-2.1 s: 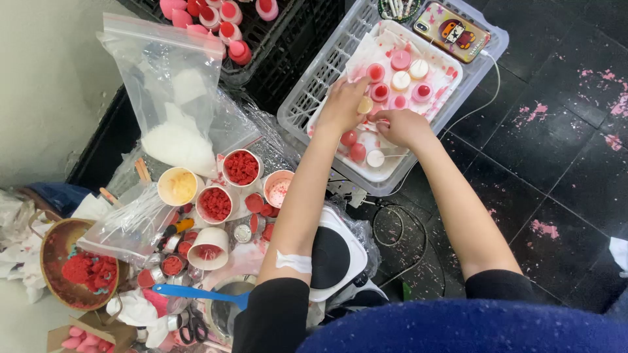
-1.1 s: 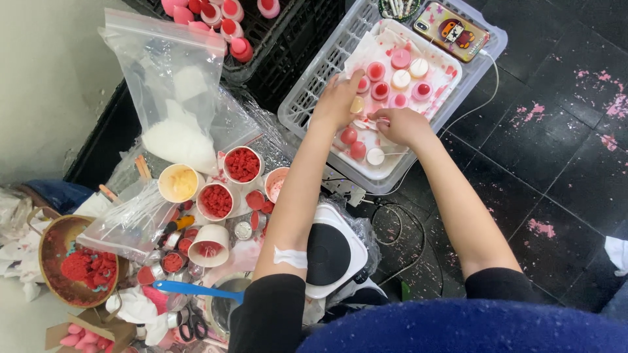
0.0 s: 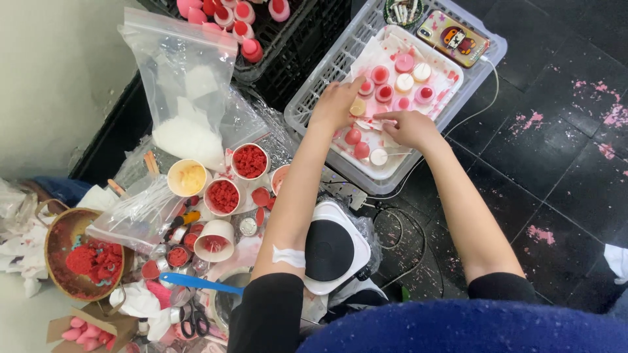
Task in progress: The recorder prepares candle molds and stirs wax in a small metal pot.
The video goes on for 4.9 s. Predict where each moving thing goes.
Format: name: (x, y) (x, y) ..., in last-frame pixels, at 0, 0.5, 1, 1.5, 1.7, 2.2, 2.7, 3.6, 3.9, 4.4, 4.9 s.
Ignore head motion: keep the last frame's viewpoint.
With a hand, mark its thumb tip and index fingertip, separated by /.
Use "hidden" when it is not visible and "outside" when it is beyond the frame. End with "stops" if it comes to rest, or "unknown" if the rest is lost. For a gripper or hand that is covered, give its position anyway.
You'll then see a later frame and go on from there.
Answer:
small cream wax candle mold with wick: (357, 107) (356, 107) (360, 103) (358, 103) (358, 103) (354, 101) (322, 95) (249, 130) (233, 147) (186, 205) (130, 295)
left hand: (353, 119)/(363, 78) (351, 117)/(364, 77) (358, 114)/(366, 72) (356, 114)/(363, 74) (358, 113)/(363, 72) (349, 106)/(359, 68) (316, 102)/(318, 61) (249, 130)/(232, 90) (237, 145)/(212, 110) (150, 228)/(110, 202) (93, 339)/(73, 336)
right hand: (385, 129)/(375, 118) (383, 129)/(373, 119) (384, 128)/(373, 119) (384, 126)/(374, 116) (385, 127)/(374, 117) (382, 128)/(373, 116) (361, 104)/(354, 88) (252, 147)/(244, 111) (236, 165)/(222, 127) (199, 217)/(169, 186) (144, 301)/(115, 292)

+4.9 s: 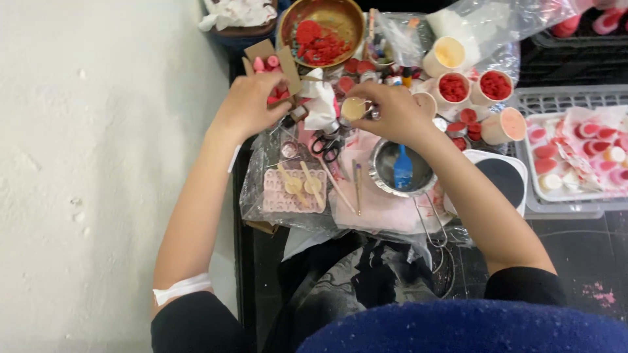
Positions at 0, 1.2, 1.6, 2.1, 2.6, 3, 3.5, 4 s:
small cream wax candle mold with wick: (353, 109) (269, 151) (272, 151) (275, 153) (274, 150) (273, 150) (272, 149) (268, 161)
left hand: (288, 105)/(283, 87) (261, 161)/(256, 153) (261, 161)/(256, 152) (259, 164)/(256, 155) (257, 164)/(255, 157) (258, 163)/(255, 154) (262, 164)/(254, 146) (257, 175)/(251, 161)
right hand: (353, 124)/(350, 96) (274, 162)/(262, 144) (277, 161)/(263, 144) (280, 162)/(266, 146) (281, 156)/(265, 145) (278, 157)/(263, 144) (278, 156)/(263, 143) (274, 167)/(258, 157)

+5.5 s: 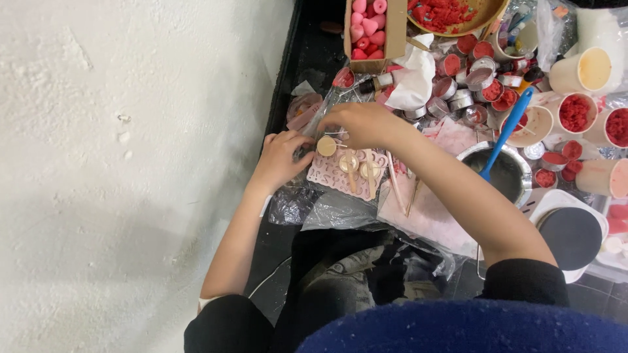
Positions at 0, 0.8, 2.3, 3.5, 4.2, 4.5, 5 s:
small metal pot with wire handle: (495, 176) (495, 176) (495, 176) (495, 176) (495, 176) (507, 185) (462, 177)
left hand: (313, 156)/(312, 145) (313, 152)/(318, 134) (315, 147)/(319, 127) (319, 167)/(312, 168) (428, 206)/(423, 196) (429, 192)/(424, 164) (414, 162)/(413, 153)
right hand: (346, 145)/(325, 130) (343, 140)/(335, 131) (366, 128)/(368, 122) (469, 161)/(472, 158) (507, 210)/(509, 201) (471, 228)/(484, 221) (508, 180)/(537, 169)

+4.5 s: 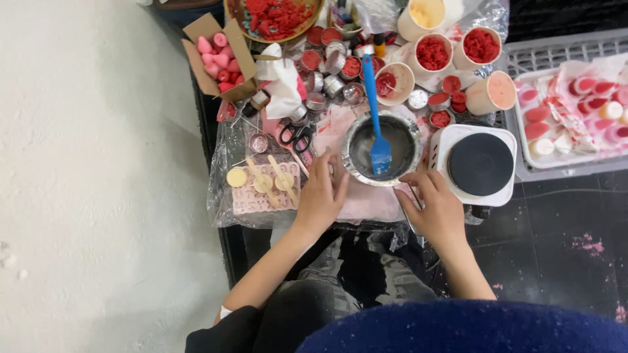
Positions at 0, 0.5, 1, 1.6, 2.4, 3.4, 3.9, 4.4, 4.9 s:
blue silicone spatula: (375, 116) (375, 116) (409, 125) (460, 156) (456, 161) (457, 169) (452, 167) (460, 169) (457, 169)
left hand: (347, 175)/(331, 153) (335, 151)/(332, 142) (362, 170)/(352, 143) (380, 173)/(387, 148) (379, 158)/(373, 141) (375, 164)/(383, 152) (372, 164)/(377, 157) (365, 162)/(357, 160) (369, 166)/(369, 163)
right hand: (396, 192)/(404, 181) (404, 135)/(425, 114) (418, 100)/(433, 83) (511, 140)/(508, 136) (507, 168)/(500, 164) (505, 172)/(497, 168) (496, 172)/(487, 172) (502, 177)/(493, 178) (499, 177)/(491, 179)

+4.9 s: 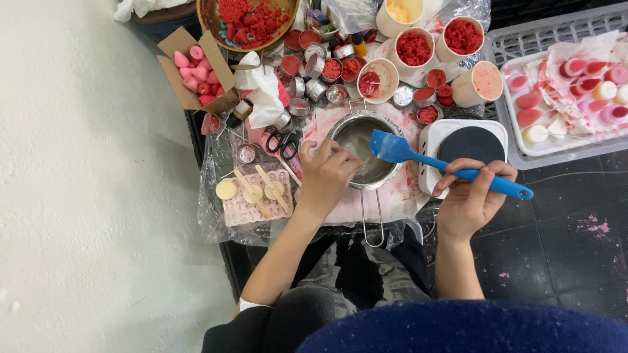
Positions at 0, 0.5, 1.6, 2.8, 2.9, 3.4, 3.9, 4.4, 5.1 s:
blue silicone spatula: (447, 167) (443, 167) (436, 170) (417, 177) (414, 177) (410, 176) (427, 176) (434, 175) (438, 174)
left hand: (360, 168)/(359, 164) (360, 159)/(360, 145) (360, 154)/(355, 150) (371, 154)/(367, 150) (372, 152)/(369, 148) (368, 147)/(364, 145) (355, 151)/(358, 145) (365, 162)/(352, 129) (356, 150)/(355, 141)
right hand: (492, 171)/(485, 174) (489, 168)/(479, 171) (479, 172)/(474, 169) (445, 198)/(445, 190) (435, 202)/(439, 192) (432, 204)/(433, 193) (465, 192)/(463, 188) (487, 186)/(477, 183) (480, 186)/(476, 185)

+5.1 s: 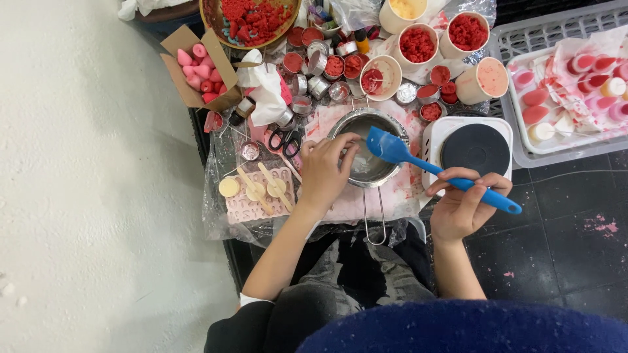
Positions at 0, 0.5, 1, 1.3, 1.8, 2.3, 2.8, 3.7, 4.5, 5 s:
blue silicone spatula: (441, 173) (437, 172) (425, 176) (426, 173) (422, 178) (425, 177) (435, 169) (433, 176) stops
left hand: (357, 148)/(356, 140) (359, 151)/(354, 133) (358, 154)/(348, 159) (367, 156)/(353, 130) (364, 166)/(370, 160) (358, 161)/(361, 153) (359, 156)/(365, 143) (362, 161)/(362, 154) (363, 165)/(365, 158) (370, 171)/(371, 149)
right hand: (484, 185)/(479, 184) (481, 186)/(476, 183) (476, 201)/(452, 203) (477, 197)/(456, 200) (467, 195)/(448, 200) (471, 193)/(452, 199) (505, 185)/(464, 188) (493, 185)/(460, 191) (499, 181)/(462, 192) (502, 182)/(464, 195)

